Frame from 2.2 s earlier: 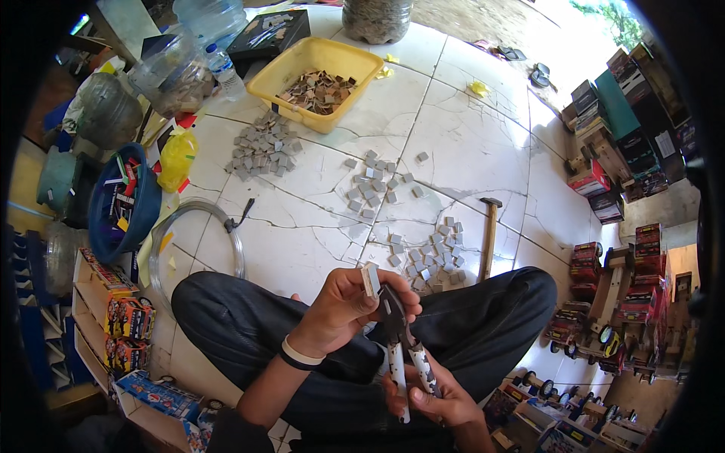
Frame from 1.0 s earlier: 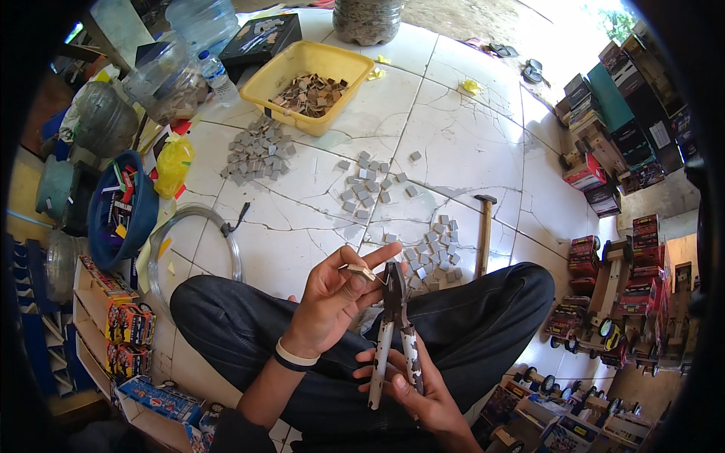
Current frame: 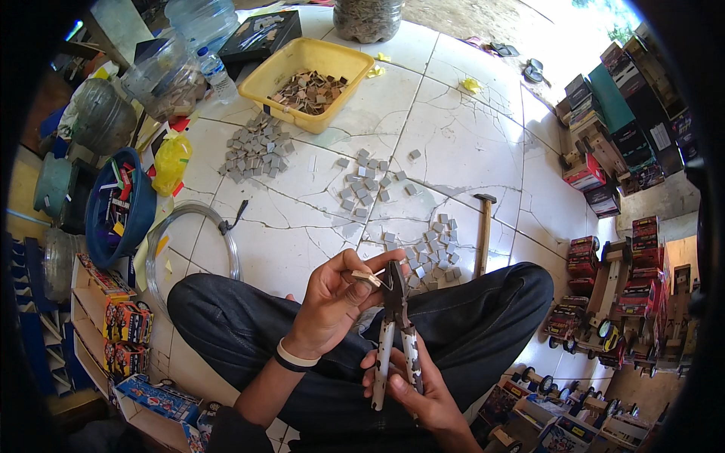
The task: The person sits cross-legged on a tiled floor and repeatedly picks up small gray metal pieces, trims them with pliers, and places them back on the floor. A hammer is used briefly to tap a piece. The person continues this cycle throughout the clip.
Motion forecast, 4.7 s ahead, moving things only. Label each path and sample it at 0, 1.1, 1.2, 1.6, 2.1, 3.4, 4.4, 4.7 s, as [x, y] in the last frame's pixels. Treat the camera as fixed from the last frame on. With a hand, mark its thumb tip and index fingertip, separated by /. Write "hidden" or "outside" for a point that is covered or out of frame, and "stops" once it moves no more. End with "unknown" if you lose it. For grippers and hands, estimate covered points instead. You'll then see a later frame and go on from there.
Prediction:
pliers with worn white handles: [397, 325] [457, 319] [455, 320] [443, 319] [425, 332] [420, 338] stops
small gray square piece with wire: [366, 277] [377, 224] stops
small gray square piece with wire: hidden hidden hidden [385, 226] [396, 290] [398, 292] [376, 285] [378, 287]
left hand: [367, 283]/[363, 278] [373, 236]/[376, 225] [385, 238]/[391, 229] [382, 237]/[393, 222] [396, 295]/[404, 281] [385, 293]/[395, 277] [379, 287]/[380, 294] [380, 290]/[381, 298]
right hand: [392, 374]/[393, 322] [435, 355]/[435, 326] [433, 357]/[433, 326] [422, 362]/[425, 330] [415, 380]/[422, 338] [423, 385]/[436, 325] [419, 383]/[431, 328] [416, 385]/[430, 329]

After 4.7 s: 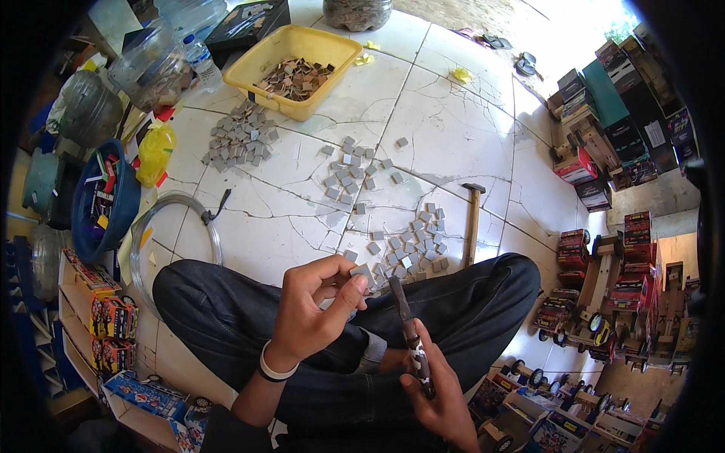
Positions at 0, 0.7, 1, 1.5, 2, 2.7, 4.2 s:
pliers with worn white handles: [411, 333] [397, 356] [389, 350] [397, 341] [399, 337] [404, 330] [447, 327]
small gray square piece with wire: [361, 277] [362, 302] [359, 293] [358, 276] [369, 288] [379, 285] hidden
left hand: [364, 280]/[365, 288] [374, 318]/[391, 305] [369, 311]/[392, 290] [353, 278]/[360, 275] [361, 290]/[372, 284] [382, 291]/[381, 284] [374, 232]/[380, 227]
right hand: [403, 379]/[416, 321] [385, 409]/[372, 388] [392, 394]/[397, 332] [385, 395]/[383, 341] [386, 392]/[372, 353] [372, 373]/[378, 368] [423, 362]/[417, 340]

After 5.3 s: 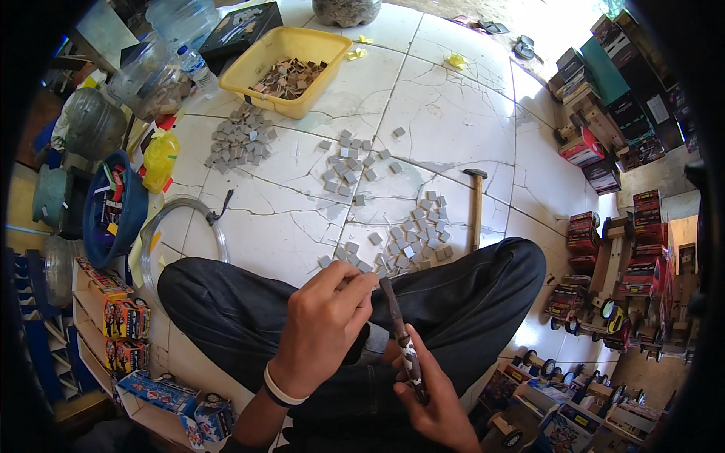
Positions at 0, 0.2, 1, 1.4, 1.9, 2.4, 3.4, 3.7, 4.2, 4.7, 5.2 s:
pliers with worn white handles: [403, 339] [406, 338] [428, 330] [406, 344] [396, 346] [392, 350] [386, 368] [378, 369] [382, 349] stops
small gray square piece with wire: [365, 284] [368, 287] [340, 274] [349, 283] [343, 283] [340, 286] [341, 318] [333, 312] [343, 297] [346, 305] [343, 308]
left hand: [365, 296]/[373, 280] [366, 295]/[373, 278] [346, 279]/[349, 275] [355, 291]/[355, 294] [348, 288]/[351, 292] [361, 298]/[345, 266] [356, 335]/[371, 313] [345, 333]/[364, 312] [338, 308]/[356, 290] [344, 319]/[360, 297] [342, 321]/[358, 299]
right hand: [398, 386]/[413, 324] [395, 388]/[407, 328] [415, 374]/[435, 313] [403, 386]/[412, 327] [390, 388]/[404, 329] [385, 387]/[399, 330] [383, 409]/[382, 353] [381, 403]/[378, 349] [382, 400]/[374, 344] stops

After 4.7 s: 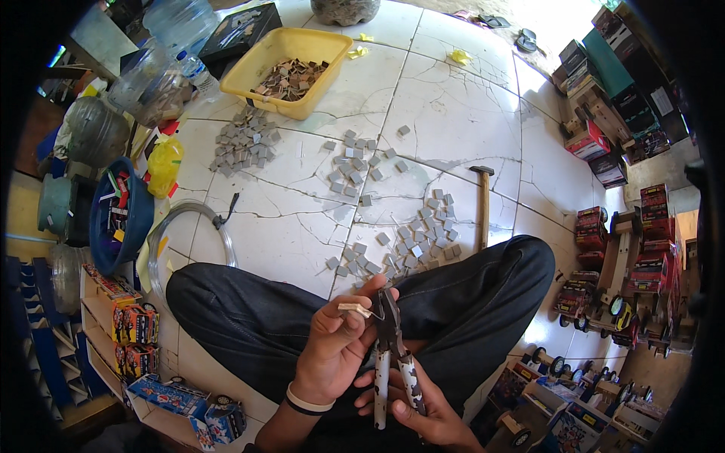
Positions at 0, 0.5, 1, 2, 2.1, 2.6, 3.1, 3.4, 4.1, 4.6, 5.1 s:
pliers with worn white handles: [392, 353] [392, 355] [391, 356] [419, 345] [420, 360] [409, 351] [406, 348] [405, 349] [440, 334] [440, 332] [423, 342]
small gray square piece with wire: [353, 309] [351, 312] [349, 315] [362, 300] [361, 299] [360, 295] [355, 298] [352, 297] [387, 225] [403, 191] [403, 191]
small gray square piece with wire: hidden hidden hidden hidden hidden hidden hidden hidden hidden [381, 228] [395, 289]
left hand: [353, 323]/[368, 300] [350, 325]/[365, 303] [347, 327]/[362, 305] [369, 302]/[374, 294] [371, 300]/[373, 295] [370, 293]/[372, 289] [359, 295]/[370, 292] [354, 294]/[366, 291] [359, 227]/[359, 213] [382, 242]/[378, 229] [396, 294]/[395, 281]
right hand: [391, 401]/[381, 349] [391, 405]/[380, 349] [390, 407]/[381, 350] [396, 388]/[396, 360] [410, 405]/[423, 354] [422, 397]/[442, 341] [419, 390]/[434, 338] [420, 394]/[430, 336] [420, 375]/[422, 358] [421, 376]/[424, 352] [410, 389]/[426, 336]

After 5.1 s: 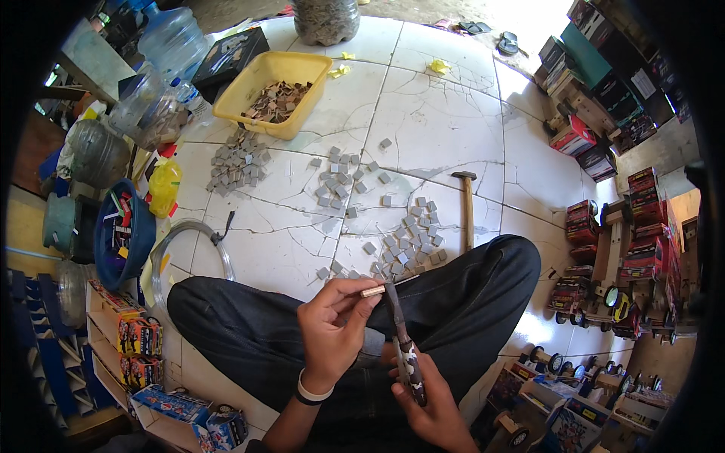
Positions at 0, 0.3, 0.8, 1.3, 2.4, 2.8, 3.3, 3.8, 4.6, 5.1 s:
pliers with worn white handles: [404, 342] [400, 344] [399, 345] [386, 335] [387, 329] [385, 327] [385, 333] [388, 340] [379, 361] [370, 359]
small gray square piece with wire: [373, 291] [362, 294] [361, 294] [346, 285] [311, 261] [320, 268] [326, 269] [326, 277] [325, 320] [322, 307]
left hand: [374, 295]/[372, 283] [364, 297]/[362, 287] [363, 299]/[363, 287] [352, 286]/[352, 271] [315, 263]/[325, 267] [323, 273]/[336, 277] [343, 281]/[335, 259] [342, 292]/[328, 260] [337, 328]/[353, 306] [325, 329]/[343, 296]
right hand: [394, 388]/[407, 336] [391, 389]/[402, 335] [387, 387]/[392, 343] [381, 382]/[377, 353] [388, 368]/[391, 314] [386, 371]/[389, 313] [381, 372]/[390, 316] [380, 377]/[391, 322] [381, 399]/[374, 348] [379, 392]/[374, 339]

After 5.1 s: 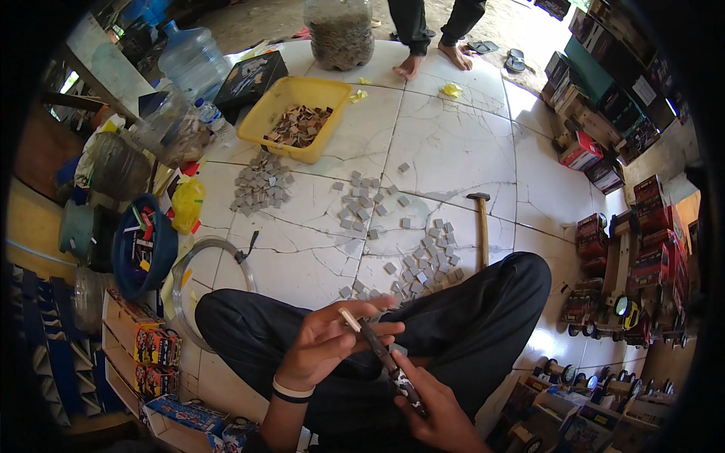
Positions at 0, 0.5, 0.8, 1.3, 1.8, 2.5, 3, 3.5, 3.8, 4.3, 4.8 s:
pliers with worn white handles: [393, 369] [402, 350] [402, 352] [406, 355] [428, 355] [444, 328] [473, 318] [474, 319] [465, 324] [443, 340] [445, 340]
small gray square piece with wire: [350, 320] [357, 308] [363, 321] [367, 323] [404, 321] [399, 283] hidden hidden hidden hidden hidden
small gray square piece with wire: hidden hidden hidden hidden hidden hidden hidden hidden [370, 260] [433, 293] [439, 292]
left hand: [354, 339]/[370, 310] [357, 313]/[361, 308] [373, 324]/[363, 323] [379, 330]/[368, 327] [412, 326]/[406, 322] [407, 291]/[405, 292] [347, 243]/[343, 234] [338, 288]/[333, 280] [370, 262]/[370, 256] [435, 305]/[427, 279] [438, 306]/[434, 279]
right hand: [400, 401]/[398, 350] [397, 395]/[401, 340] [401, 397]/[396, 347] [403, 400]/[399, 348] [426, 400]/[420, 351] [423, 365]/[421, 352] [460, 345]/[446, 320] [464, 346]/[446, 320] [445, 353]/[440, 324] [430, 369]/[446, 325] [434, 372]/[451, 325]

